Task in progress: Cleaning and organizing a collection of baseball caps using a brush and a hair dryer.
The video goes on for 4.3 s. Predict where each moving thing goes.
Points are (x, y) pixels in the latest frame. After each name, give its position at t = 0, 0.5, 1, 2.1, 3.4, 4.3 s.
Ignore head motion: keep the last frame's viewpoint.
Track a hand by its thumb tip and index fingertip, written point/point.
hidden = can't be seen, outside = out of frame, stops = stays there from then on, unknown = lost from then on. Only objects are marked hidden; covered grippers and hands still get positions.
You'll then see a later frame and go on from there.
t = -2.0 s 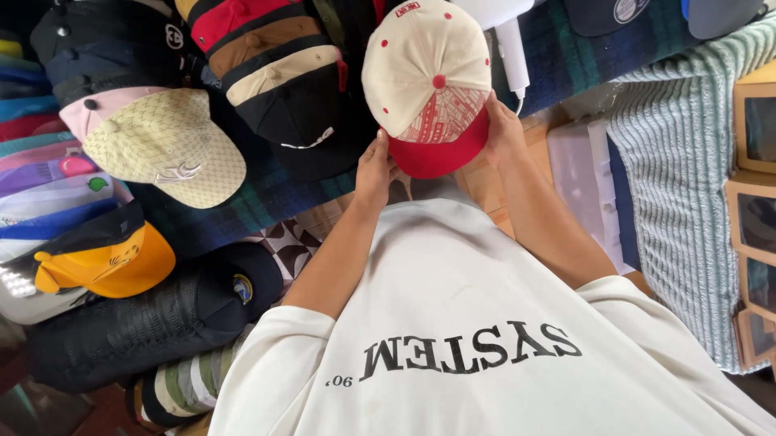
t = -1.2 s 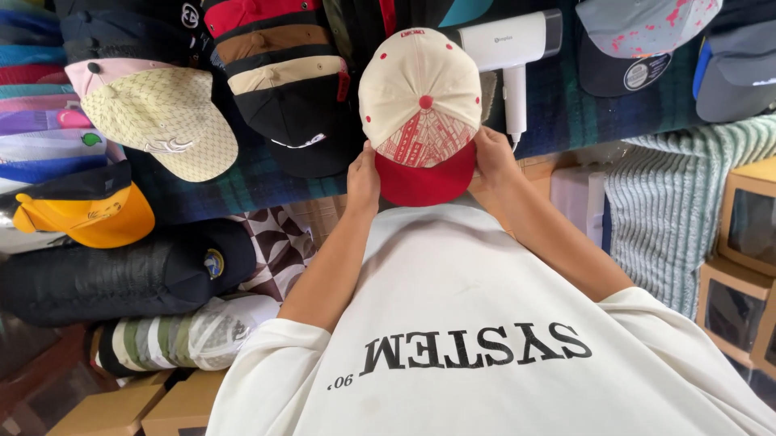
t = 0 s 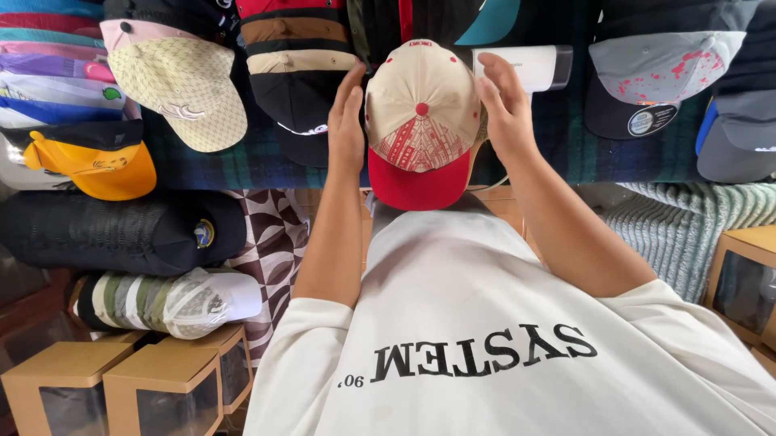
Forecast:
cream baseball cap with red brim: (421, 122) (421, 122) (429, 124) (428, 126) (438, 110) (426, 145)
left hand: (357, 89)/(361, 67) (360, 85)/(380, 76) (366, 137)/(382, 142) (368, 148)/(391, 164) (381, 166)/(395, 175) (446, 150)/(426, 107)
right hand: (481, 80)/(478, 61) (466, 53)/(445, 52) (474, 142)/(464, 148) (470, 150)/(453, 158) (486, 154)/(478, 160) (451, 172)/(466, 131)

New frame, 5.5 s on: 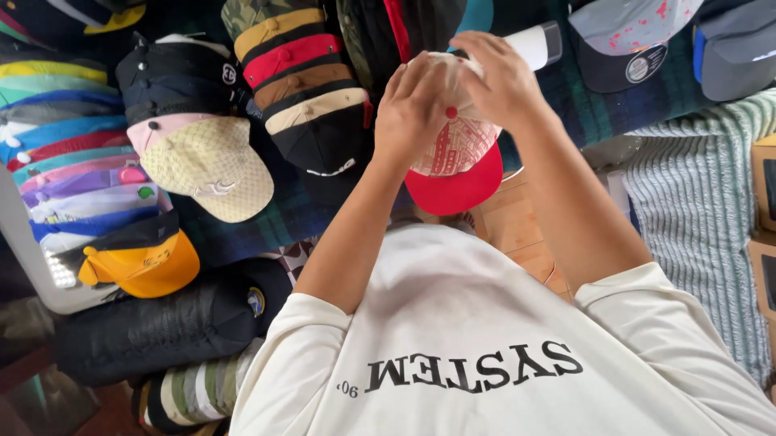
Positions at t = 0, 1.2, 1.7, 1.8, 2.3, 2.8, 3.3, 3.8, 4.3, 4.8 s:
left hand: (439, 100)/(439, 64) (407, 80)/(391, 72) (415, 84)/(398, 81) (416, 84)/(399, 81) (415, 87)/(400, 84) stops
right hand: (465, 69)/(453, 41) (441, 83)/(436, 54) (442, 81)/(437, 57) (443, 82)/(438, 56) (447, 84)/(444, 59) stops

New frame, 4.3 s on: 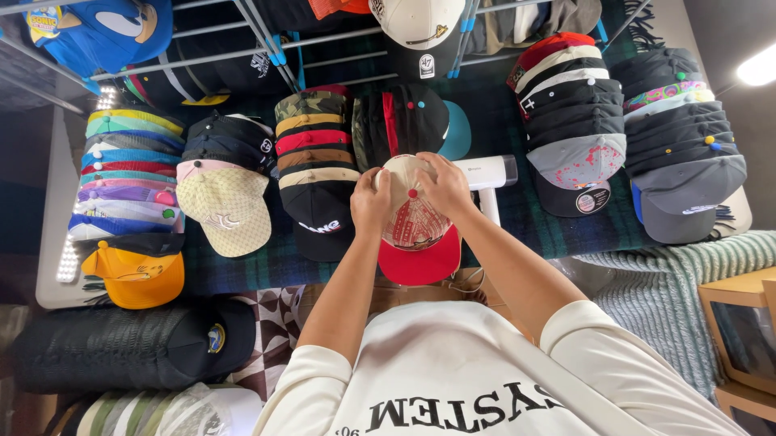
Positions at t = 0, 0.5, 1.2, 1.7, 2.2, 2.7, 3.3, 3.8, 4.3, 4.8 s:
wooden cleaning brush: hidden hidden hidden hidden hidden (466, 212) (461, 214) (473, 228) (431, 208) (475, 153)
left hand: (387, 172)/(380, 171) (386, 172)/(380, 171) (386, 173)/(380, 172) (386, 172)/(380, 171) (371, 183)/(377, 178) (390, 249)/(395, 253) (392, 256)/(393, 260) stops
right hand: (417, 174)/(416, 159) (417, 174)/(416, 159) (417, 173)/(416, 158) (416, 174)/(416, 158) (460, 191)/(448, 187) (452, 237)/(449, 238) (453, 247)/(463, 240) (480, 253)/(484, 238) (450, 233)/(440, 216) (491, 185)/(481, 165)

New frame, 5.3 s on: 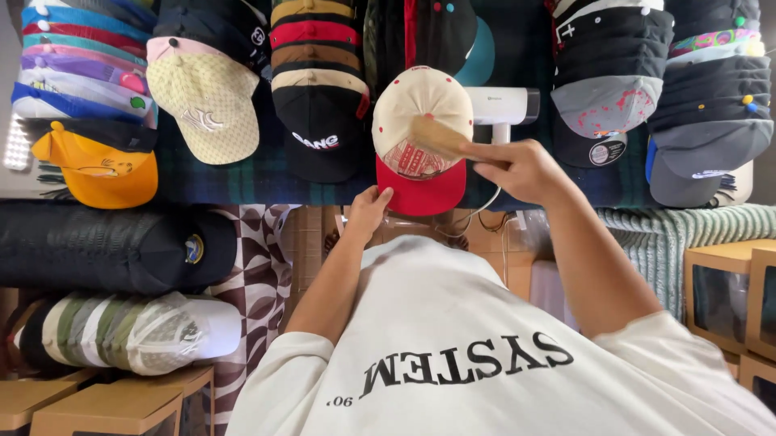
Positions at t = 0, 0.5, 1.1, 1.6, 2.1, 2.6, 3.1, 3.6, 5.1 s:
wooden cleaning brush: (453, 143) (450, 36) (355, 157) (398, 100) (436, 51) (484, 202) (477, 174) (481, 159) (473, 144)
left hand: (393, 188)/(393, 193) (390, 187)/(394, 190) (393, 198)/(393, 207) (392, 196)/(394, 204) (391, 197)/(392, 200) (383, 191)/(382, 192) (392, 185)/(390, 184) (390, 185)/(386, 186) (375, 148)/(391, 163)
right hand: (482, 171)/(472, 150) (469, 53)/(454, 41) (387, 136)/(385, 145) (372, 140)/(373, 133) (467, 65)/(455, 49) (491, 226)/(495, 199) (472, 207)/(478, 177) (473, 184)/(474, 181) (463, 151)/(453, 154)

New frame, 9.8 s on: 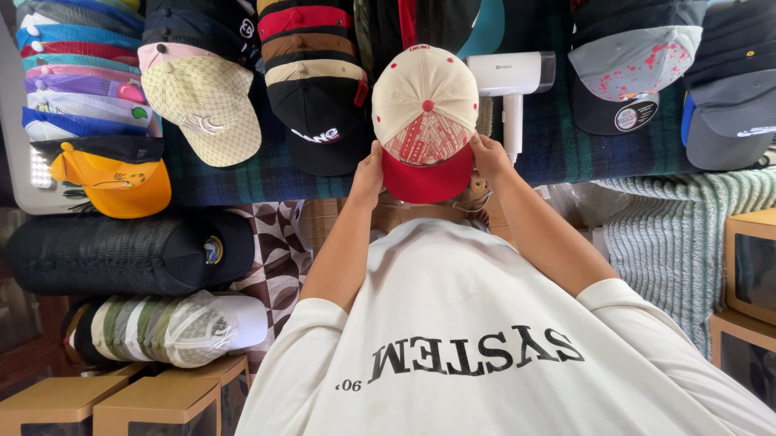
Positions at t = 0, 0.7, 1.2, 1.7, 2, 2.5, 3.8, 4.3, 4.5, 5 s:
cream baseball cap with red brim: (424, 122) (425, 122) (425, 121) (425, 122) (426, 121) (425, 122) (426, 119) (432, 109) (433, 104) (441, 143)
left hand: (377, 138)/(393, 159) (377, 138)/(394, 158) (377, 139)/(393, 160) (376, 138)/(392, 160) (376, 139)/(392, 161) (377, 139)/(391, 161) (375, 121)/(373, 101) (375, 127)/(363, 96) (371, 123)/(356, 84) (356, 135)/(361, 138)
right hand: (472, 130)/(462, 135) (472, 130)/(461, 136) (471, 129)/(461, 136) (471, 130)/(461, 136) (471, 129)/(460, 137) (471, 128)/(460, 136) (476, 119)/(477, 90) (486, 103)/(488, 76) (493, 98)/(494, 67) (522, 118)/(515, 105)

